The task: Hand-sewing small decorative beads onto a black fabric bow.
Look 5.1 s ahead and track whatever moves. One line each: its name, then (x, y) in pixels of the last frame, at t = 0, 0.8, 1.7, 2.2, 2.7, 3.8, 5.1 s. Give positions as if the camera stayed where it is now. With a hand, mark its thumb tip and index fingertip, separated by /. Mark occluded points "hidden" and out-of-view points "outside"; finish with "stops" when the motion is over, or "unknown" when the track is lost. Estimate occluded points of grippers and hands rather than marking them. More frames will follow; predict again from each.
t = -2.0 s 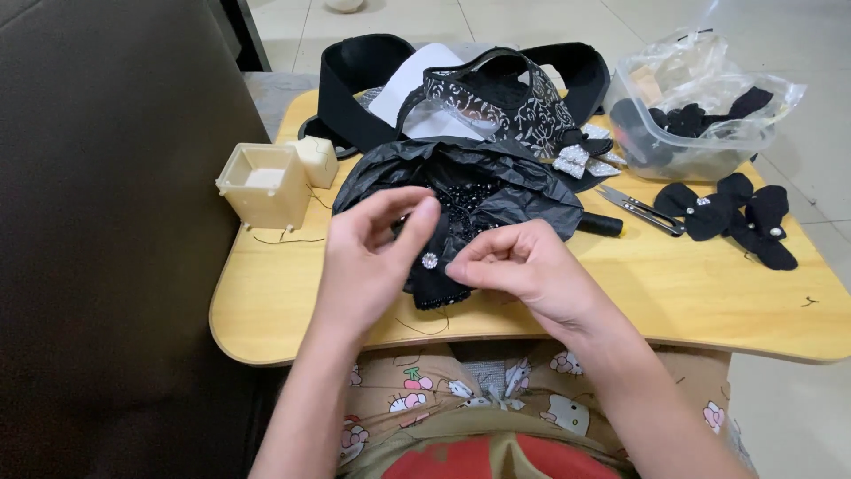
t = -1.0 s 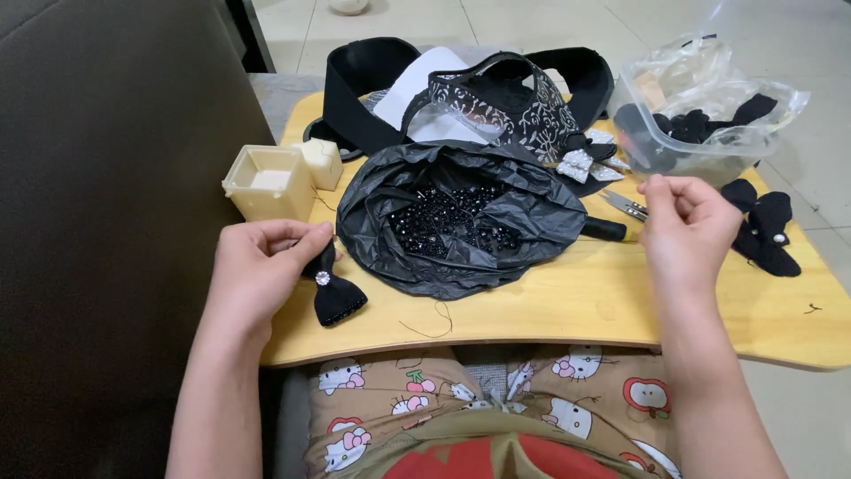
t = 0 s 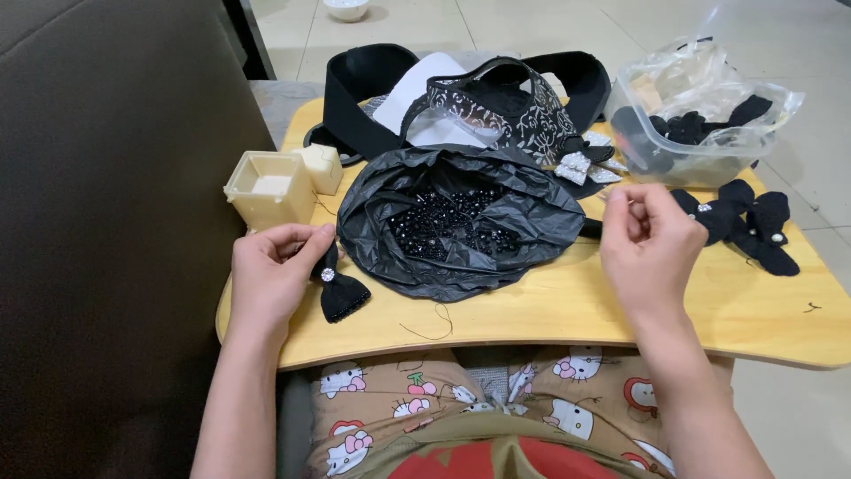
sewing needle with black thread: (606, 194) (608, 193) (606, 197) (605, 197) (609, 197) (610, 224) (444, 263)
left hand: (328, 234)/(334, 237) (329, 236)/(335, 241) (330, 238)/(335, 241) (330, 237)/(335, 243) (332, 235)/(335, 241) (307, 222)/(304, 221) (431, 274)/(420, 267)
right hand: (617, 197)/(612, 205) (622, 194)/(617, 205) (619, 197)/(614, 211) (615, 201)/(611, 214) (621, 199)/(618, 213) (622, 234)/(613, 232) (462, 274)/(450, 273)

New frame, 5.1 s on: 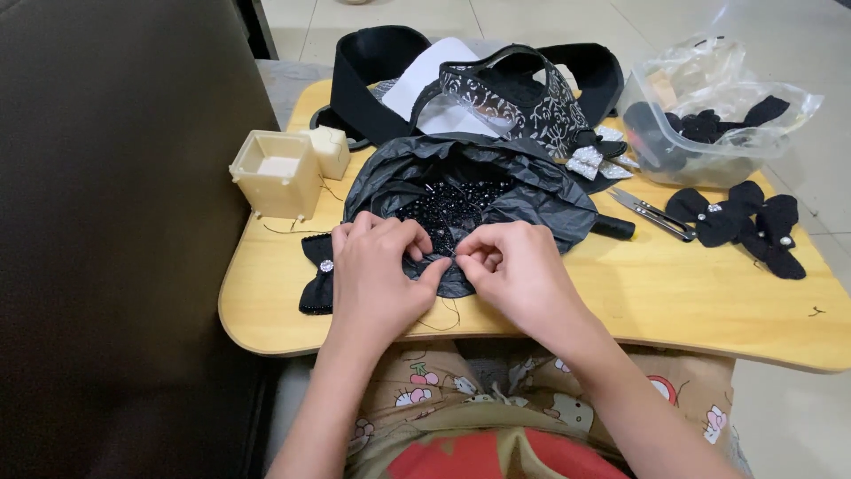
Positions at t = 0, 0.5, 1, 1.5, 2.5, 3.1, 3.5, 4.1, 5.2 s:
right hand: (470, 267)/(458, 266) (466, 270)/(462, 270) (466, 253)/(449, 248) (471, 268)/(463, 268) (466, 263)/(459, 264) (466, 264)/(457, 263) (463, 255)/(448, 238) (467, 260)/(458, 258) (466, 261)/(459, 259)

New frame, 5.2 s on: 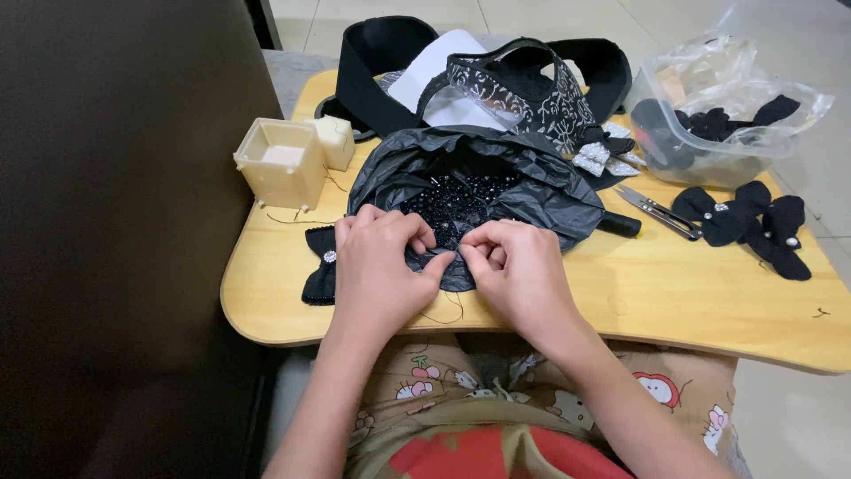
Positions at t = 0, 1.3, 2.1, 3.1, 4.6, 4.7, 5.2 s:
black fabric bow with rhinestone: (327, 259) (327, 259) (327, 259) hidden (450, 253) (453, 252) (467, 275)
sewing needle with black thread: (457, 243) (452, 237) (494, 197) (671, 152) (514, 215) stops
left hand: (443, 260)/(432, 253) (444, 261)/(431, 253) (475, 196)/(492, 190) (416, 216)/(430, 217) (490, 280)/(492, 239) (483, 273)/(489, 235) (471, 251)/(476, 236)
right hand: (471, 255)/(464, 254) (466, 248)/(459, 243) (498, 199)/(480, 203) (694, 145)/(672, 165) (523, 220)/(512, 235) (526, 215)/(515, 230) (528, 213)/(507, 218)

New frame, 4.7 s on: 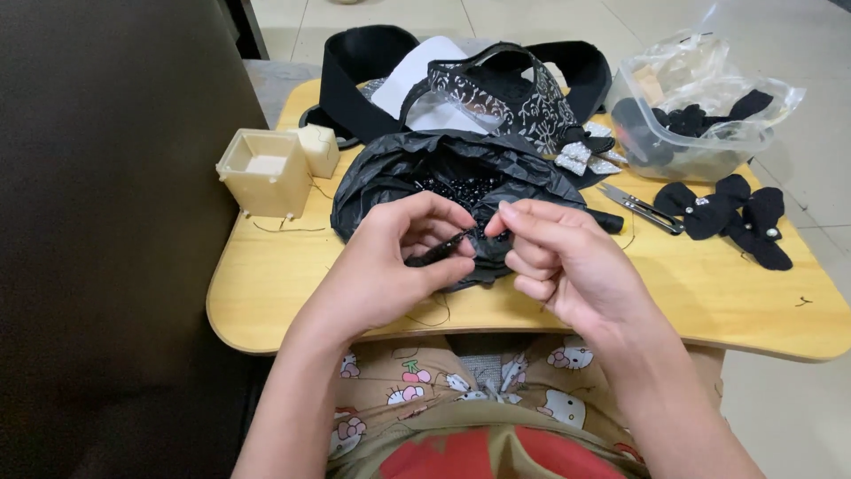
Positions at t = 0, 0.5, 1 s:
black fabric bow with rhinestone: (436, 250) (451, 273) (488, 201)
left hand: (465, 269)/(470, 231) (453, 248)/(458, 233) (457, 214)/(455, 215)

